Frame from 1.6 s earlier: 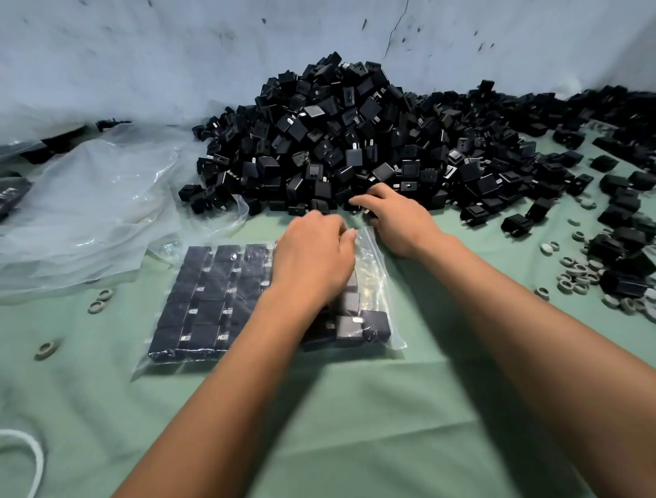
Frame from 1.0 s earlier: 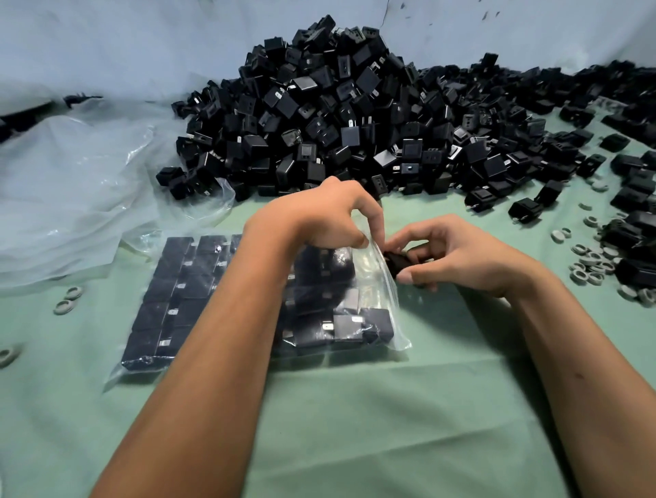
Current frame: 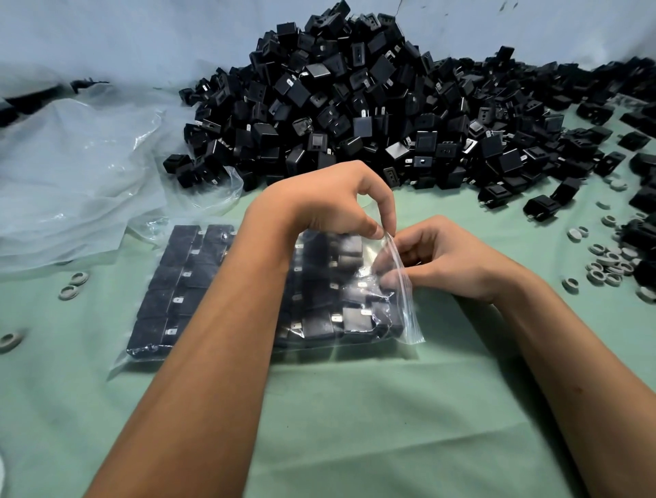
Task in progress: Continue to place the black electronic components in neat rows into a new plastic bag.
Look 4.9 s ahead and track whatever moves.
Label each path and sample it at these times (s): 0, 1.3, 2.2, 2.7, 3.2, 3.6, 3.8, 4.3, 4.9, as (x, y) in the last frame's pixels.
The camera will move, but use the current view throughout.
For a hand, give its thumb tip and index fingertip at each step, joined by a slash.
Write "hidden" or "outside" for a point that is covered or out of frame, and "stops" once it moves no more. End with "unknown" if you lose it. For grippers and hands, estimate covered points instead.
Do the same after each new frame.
black plug charger: hidden hidden (412, 209) (400, 255) (384, 264) (381, 266) stops
left hand: (384, 234)/(392, 230) (340, 201)/(345, 196) (412, 194)/(398, 199) (377, 225)/(391, 222) (381, 222)/(392, 217) (370, 195)/(376, 190) (345, 202)/(339, 193) (325, 200)/(318, 200) (295, 204)/(309, 189)
right hand: (381, 283)/(375, 273) (398, 218)/(395, 227) (409, 218)/(410, 192) (403, 274)/(387, 248) (383, 260)/(373, 249) (378, 258)/(378, 253) (383, 242)/(383, 247) (388, 236)/(383, 241) (403, 222)/(393, 224)

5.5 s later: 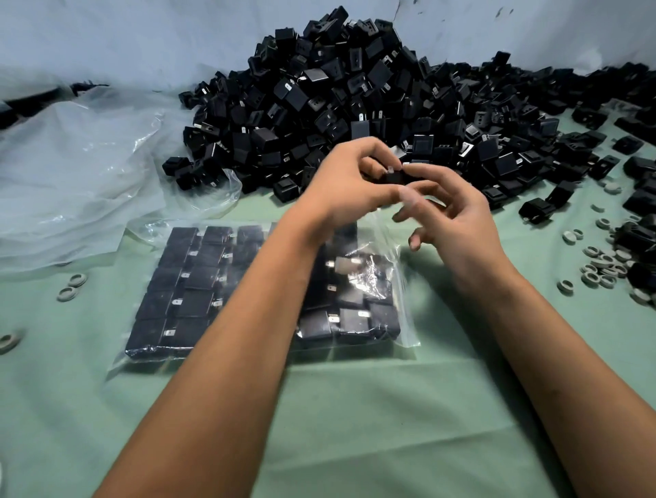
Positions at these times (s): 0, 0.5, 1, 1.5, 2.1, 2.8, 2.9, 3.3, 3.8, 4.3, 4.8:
black plug charger: (392, 178) (414, 192) (432, 224) (394, 232) (379, 247) (371, 248) stops
black plug charger: hidden hidden hidden hidden hidden hidden hidden hidden (419, 202) (395, 228) (391, 223)
left hand: (400, 193)/(390, 177) (384, 207)/(393, 189) (372, 227)/(392, 230) (379, 219)/(388, 212) (362, 184)/(365, 189) (298, 204)/(313, 181) (293, 209)/(305, 186) (311, 194)/(302, 187) (380, 197)/(399, 182) (373, 214)/(382, 212) (374, 208)/(384, 207)
right hand: (403, 194)/(405, 173) (412, 206)/(419, 176) (431, 205)/(437, 208) (389, 251)/(379, 221) (380, 237)/(371, 230) (369, 238)/(370, 238) (373, 234)/(372, 237) (420, 201)/(403, 205) (415, 216)/(421, 201) (398, 245)/(387, 218) (396, 238)/(391, 213)

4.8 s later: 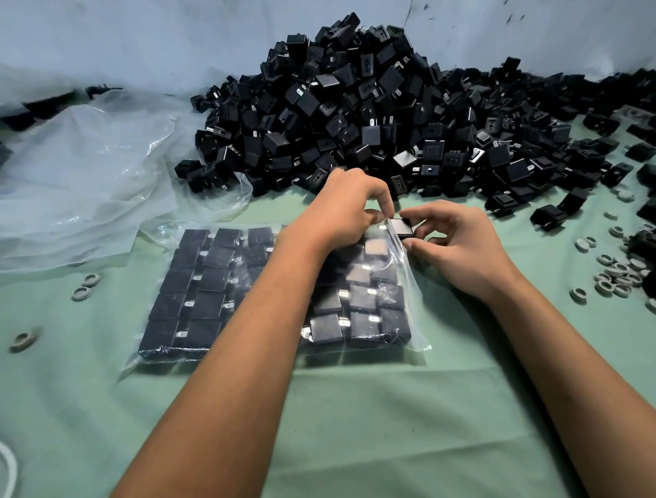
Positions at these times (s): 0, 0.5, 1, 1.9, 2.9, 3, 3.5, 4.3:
black plug charger: (401, 228) (394, 231) (397, 231) (397, 235) (378, 234) (377, 235) stops
left hand: (384, 213)/(394, 212) (372, 211)/(375, 204) (372, 214)/(372, 202) (356, 218)/(356, 221) (357, 229)/(353, 222) (356, 227)/(353, 222) (359, 227)/(355, 223) (372, 222)/(354, 223)
right hand: (406, 243)/(401, 218) (396, 246)/(399, 225) (402, 248)/(398, 223) (402, 223)/(391, 219) (387, 219)/(397, 229) (387, 218)/(397, 228) (376, 213)/(399, 226) (378, 221)/(393, 230)

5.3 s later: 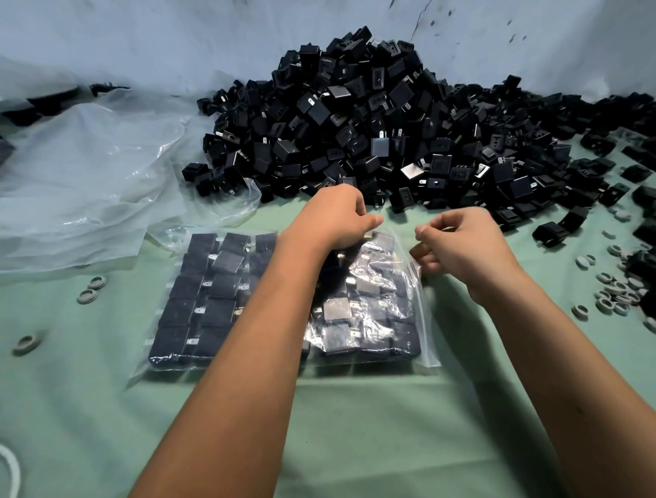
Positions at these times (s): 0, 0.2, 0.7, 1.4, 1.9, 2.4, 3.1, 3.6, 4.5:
black plug charger: (402, 198) (404, 197) (421, 213) (442, 246) (415, 255) (385, 259) hidden hidden hidden
black plug charger: hidden hidden hidden hidden hidden hidden (442, 203) (429, 211) (365, 250)
left hand: (381, 217)/(361, 223) (365, 203)/(346, 213) (304, 236)/(268, 214) (389, 244)/(421, 256) (401, 245)/(411, 239) (401, 241)/(408, 234) (399, 242)/(408, 235) (397, 242)/(407, 237) (399, 238)/(407, 231)
right hand: (418, 228)/(418, 239) (401, 210)/(403, 182) (406, 212)/(423, 195) (427, 250)/(429, 222) (413, 274)/(408, 229) (410, 264)/(411, 222) (441, 214)/(447, 197) (412, 221)/(427, 199) (413, 244)/(408, 218)

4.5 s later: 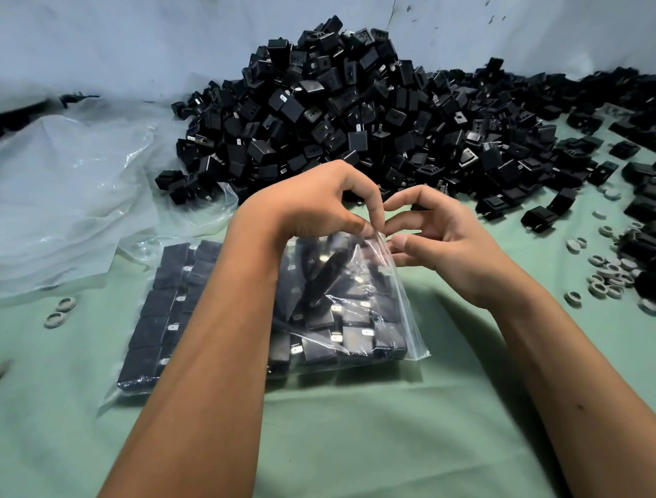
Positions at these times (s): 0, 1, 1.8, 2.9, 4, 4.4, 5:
black plug charger: hidden (411, 220) (345, 255) hidden hidden hidden hidden
black plug charger: hidden hidden (424, 205) (424, 205) (355, 272) (344, 285) (344, 285)
black plug charger: hidden hidden hidden hidden (411, 195) (411, 195) (399, 212)
right hand: (396, 240)/(389, 213) (396, 234)/(416, 217) (376, 245)/(371, 250) (397, 230)/(415, 203) (383, 244)/(372, 242) (389, 235)/(375, 233) (388, 227)/(401, 203)

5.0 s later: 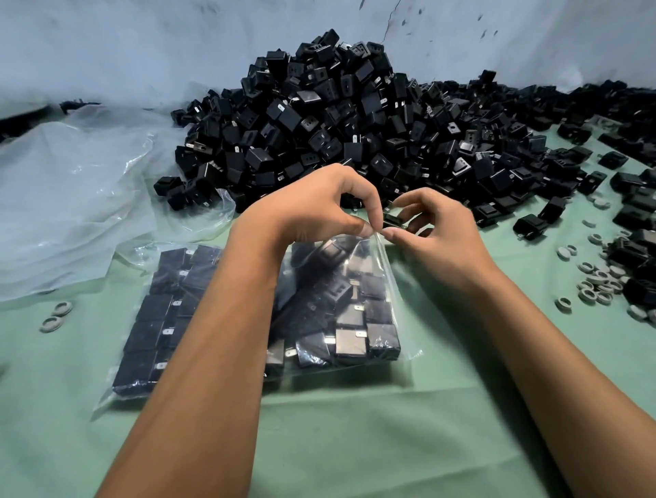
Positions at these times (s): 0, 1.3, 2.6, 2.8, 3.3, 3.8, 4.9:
black plug charger: hidden (430, 212) (340, 284) (312, 317) stops
black plug charger: hidden hidden (465, 232) (465, 232) (465, 232) (431, 229) (400, 249)
right hand: (383, 234)/(395, 210) (412, 214)/(410, 207) (356, 264)/(362, 237) (346, 274)/(345, 256) (380, 239)/(374, 237) (421, 244)/(409, 218) (399, 272)/(390, 240)

